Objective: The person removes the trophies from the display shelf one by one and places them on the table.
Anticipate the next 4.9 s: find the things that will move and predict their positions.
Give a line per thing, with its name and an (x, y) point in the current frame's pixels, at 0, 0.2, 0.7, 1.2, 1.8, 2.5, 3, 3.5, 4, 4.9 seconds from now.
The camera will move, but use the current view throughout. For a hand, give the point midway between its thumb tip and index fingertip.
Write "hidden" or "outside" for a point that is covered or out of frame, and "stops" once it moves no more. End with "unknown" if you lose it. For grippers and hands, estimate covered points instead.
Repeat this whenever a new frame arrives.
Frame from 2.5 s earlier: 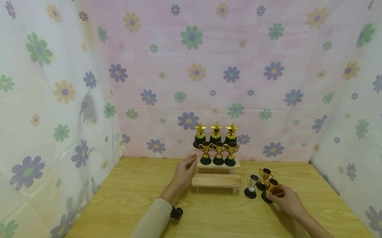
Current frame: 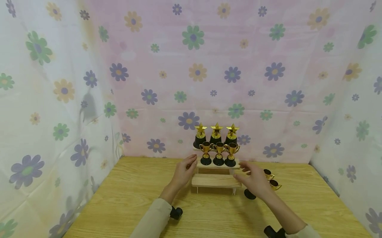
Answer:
gold cup trophy: (231, 155) (231, 155) (231, 155) (231, 154) (231, 154) (231, 154) (233, 156) (230, 160) (225, 166) (211, 178)
right hand: (232, 168) (232, 165) (230, 160) (227, 159) (226, 158) (227, 158) (228, 159) (225, 165) (219, 172) (207, 184)

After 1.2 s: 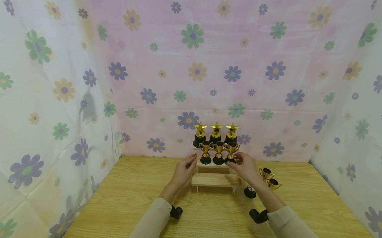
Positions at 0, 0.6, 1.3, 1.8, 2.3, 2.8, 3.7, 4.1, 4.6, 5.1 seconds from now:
gold cup trophy: (231, 153) (231, 153) (231, 153) (233, 155) (230, 159) (225, 166) (211, 177) (207, 180) (200, 185) (194, 192)
right hand: (227, 159) (226, 157) (226, 157) (228, 158) (225, 164) (219, 171) (207, 183) (201, 187) (195, 191) (189, 197)

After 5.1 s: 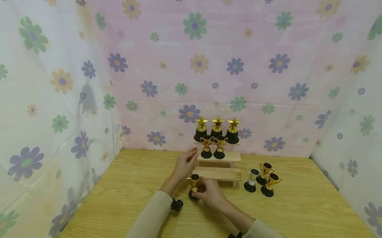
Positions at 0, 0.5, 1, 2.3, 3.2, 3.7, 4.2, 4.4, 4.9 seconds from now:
right hand: (189, 191) (188, 194) (189, 195) (209, 182) (220, 165) (221, 157) (218, 154) (217, 152) (215, 150)

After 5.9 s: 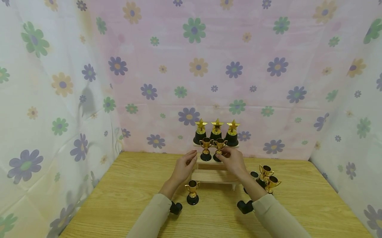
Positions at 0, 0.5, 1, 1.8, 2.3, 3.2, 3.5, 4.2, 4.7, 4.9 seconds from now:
gold cup trophy: (219, 149) (220, 150) (220, 153) (220, 160) (218, 167) (212, 180) (210, 184) (203, 193) (200, 194) (199, 195)
right hand: (214, 154) (215, 154) (216, 158) (215, 165) (213, 173) (208, 186) (205, 189) (198, 197) (195, 199) (194, 201)

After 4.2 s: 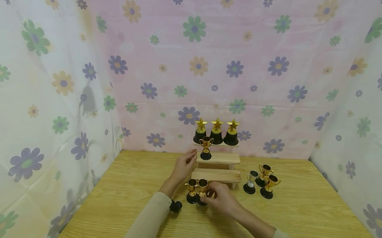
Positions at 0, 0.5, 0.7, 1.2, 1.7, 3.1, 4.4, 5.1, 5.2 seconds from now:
gold cup trophy: (202, 192) (200, 193) (198, 194) (195, 198) (191, 202) (190, 207) stops
right hand: (198, 196) (195, 198) (194, 200) (190, 204) (187, 208) (189, 211) (209, 183) (210, 162) (209, 161)

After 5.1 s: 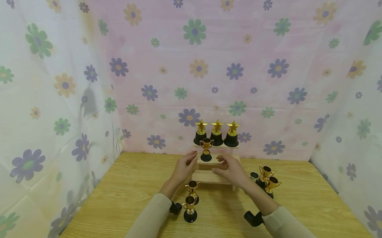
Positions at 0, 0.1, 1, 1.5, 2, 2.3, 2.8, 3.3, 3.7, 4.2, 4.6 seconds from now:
gold cup trophy: (206, 150) (206, 150) (206, 149) (206, 150) (206, 149) (207, 150) (208, 151) (210, 154) (211, 158) (211, 167) (211, 175)
right hand: (210, 164) (209, 162) (203, 154) (201, 153) (200, 152) (201, 152) (203, 155) (205, 160) (206, 163) (206, 172) (206, 181)

